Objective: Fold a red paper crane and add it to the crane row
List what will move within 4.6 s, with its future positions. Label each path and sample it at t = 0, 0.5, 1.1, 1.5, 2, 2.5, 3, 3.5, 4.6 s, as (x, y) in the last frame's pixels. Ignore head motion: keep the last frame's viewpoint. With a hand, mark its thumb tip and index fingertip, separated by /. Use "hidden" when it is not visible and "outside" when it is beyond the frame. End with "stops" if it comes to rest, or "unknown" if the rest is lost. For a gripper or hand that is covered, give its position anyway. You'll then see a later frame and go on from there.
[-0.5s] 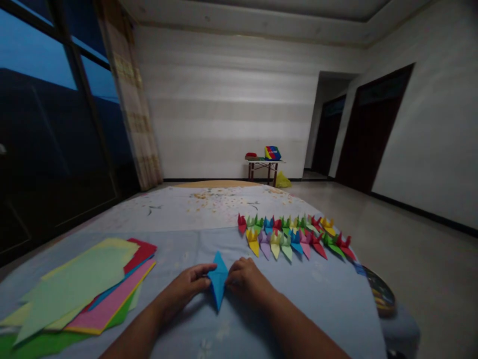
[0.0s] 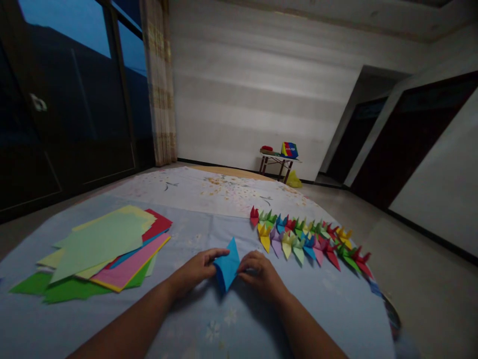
left hand: (218, 272)/(231, 254) (224, 265)/(229, 253) (228, 259)/(228, 256) (225, 257)/(225, 253) (228, 259)/(225, 253) (229, 260)/(226, 253) (240, 255)/(234, 255) (236, 252)/(232, 249) (238, 256)/(230, 241)
right hand: (237, 277)/(236, 275) (241, 265)/(241, 268) (245, 258)/(244, 263) (240, 265)/(240, 262) (241, 265)/(240, 261) (242, 261)/(240, 259) (245, 260)/(245, 260) (242, 258)/(241, 260) (242, 264)/(243, 267)

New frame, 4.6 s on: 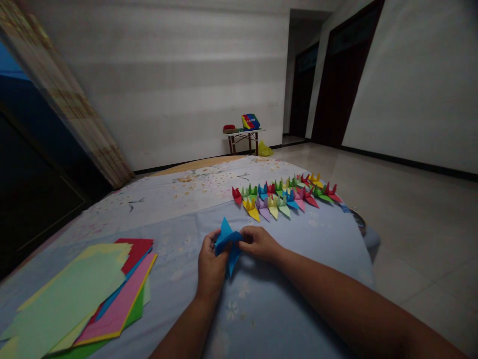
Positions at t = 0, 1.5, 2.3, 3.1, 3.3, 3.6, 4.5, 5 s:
blue folded origami paper: (229, 244) (228, 247) (230, 247) (228, 248) (228, 246) (229, 249) stops
left hand: (231, 240)/(220, 231) (228, 237)/(224, 237) (235, 242)/(224, 234) (231, 239)/(222, 233) (228, 237)/(220, 227) (232, 240)/(232, 238) (229, 256)/(227, 236) (231, 250)/(229, 237)
right hand: (239, 245)/(241, 246) (235, 237)/(234, 241) (237, 234)/(236, 240) (235, 241)/(232, 238) (236, 240)/(233, 238) (241, 234)/(233, 229) (244, 259)/(235, 256) (238, 255)/(230, 229)

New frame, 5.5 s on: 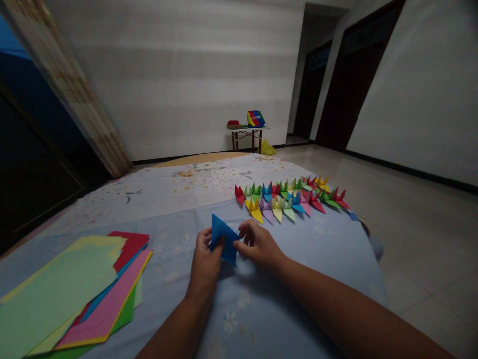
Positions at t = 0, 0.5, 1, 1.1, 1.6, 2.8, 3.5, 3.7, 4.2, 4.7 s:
blue folded origami paper: (224, 239) (229, 239) (232, 240) (231, 240) (234, 241) (223, 240) (225, 246) (226, 245) (231, 248) (233, 253)
left hand: (226, 235)/(217, 229) (235, 238)/(228, 231) (238, 242)/(233, 232) (237, 241)/(232, 232) (240, 245)/(233, 233) (232, 235)/(229, 235) (228, 236)/(226, 238) (230, 236)/(228, 238) (233, 236)/(231, 236) (224, 235)/(223, 227)
right hand: (236, 244)/(240, 233) (242, 238)/(239, 234) (243, 235)/(240, 236) (243, 236)/(239, 236) (243, 235)/(242, 237) (235, 247)/(229, 237) (233, 246)/(234, 236) (234, 243)/(236, 236) (235, 238)/(238, 240) (236, 243)/(239, 244)

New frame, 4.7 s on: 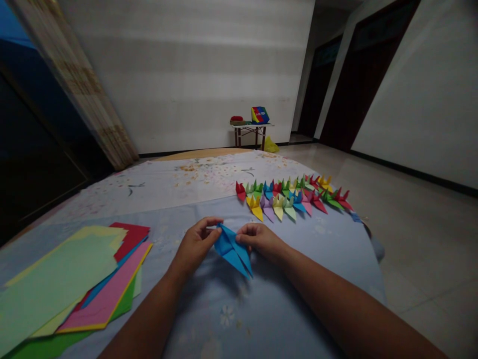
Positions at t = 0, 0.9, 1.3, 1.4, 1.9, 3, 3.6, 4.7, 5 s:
left hand: (224, 230)/(223, 223) (226, 225)/(223, 224) (226, 228)/(222, 233) (226, 228)/(222, 233) (225, 228)/(221, 232) (226, 230)/(223, 232) (224, 227)/(222, 234) (254, 270)/(251, 260) (255, 265)/(250, 262)

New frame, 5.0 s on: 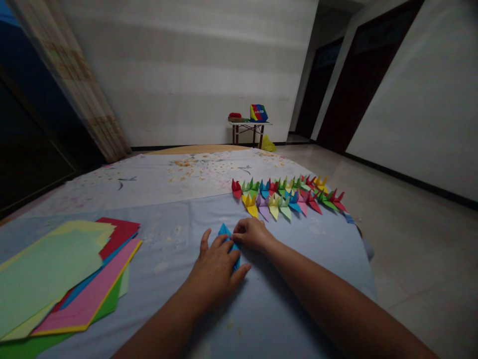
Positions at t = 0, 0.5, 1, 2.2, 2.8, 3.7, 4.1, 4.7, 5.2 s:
left hand: (248, 266)/(244, 262) (220, 233)/(227, 230) (222, 237)/(223, 240) (220, 231)/(223, 227) (216, 234)/(215, 232) (220, 226)/(220, 223) (222, 228)/(218, 223) (226, 234)/(220, 225) (228, 238)/(219, 226)
right hand: (232, 237)/(235, 236) (230, 236)/(233, 236) (228, 236)/(229, 235) (226, 233)/(230, 228) (223, 236)/(226, 231) (227, 229)/(230, 218) (227, 230)/(230, 217) (226, 233)/(228, 218) (225, 238)/(226, 226)

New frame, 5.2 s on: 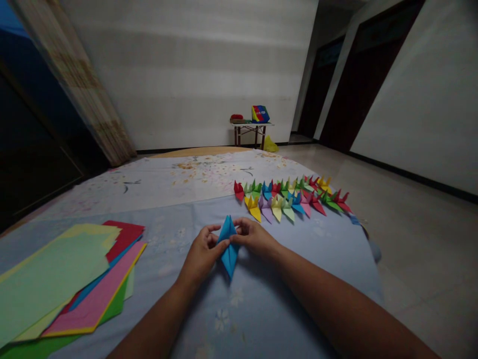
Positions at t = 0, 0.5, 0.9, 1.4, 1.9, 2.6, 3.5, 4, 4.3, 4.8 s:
left hand: (231, 241)/(222, 228) (231, 249)/(224, 248) (230, 260)/(233, 255) (229, 271)/(236, 254) (231, 270)/(239, 258) (231, 269)/(239, 259) (230, 270)/(236, 252) (228, 270)/(228, 248) stops
right hand: (229, 240)/(229, 228) (231, 246)/(230, 230) (231, 245)/(232, 245) (235, 248)/(231, 246) (226, 233)/(232, 240) (224, 227)/(229, 231) (232, 243)/(228, 237) (233, 253)/(227, 238) stops

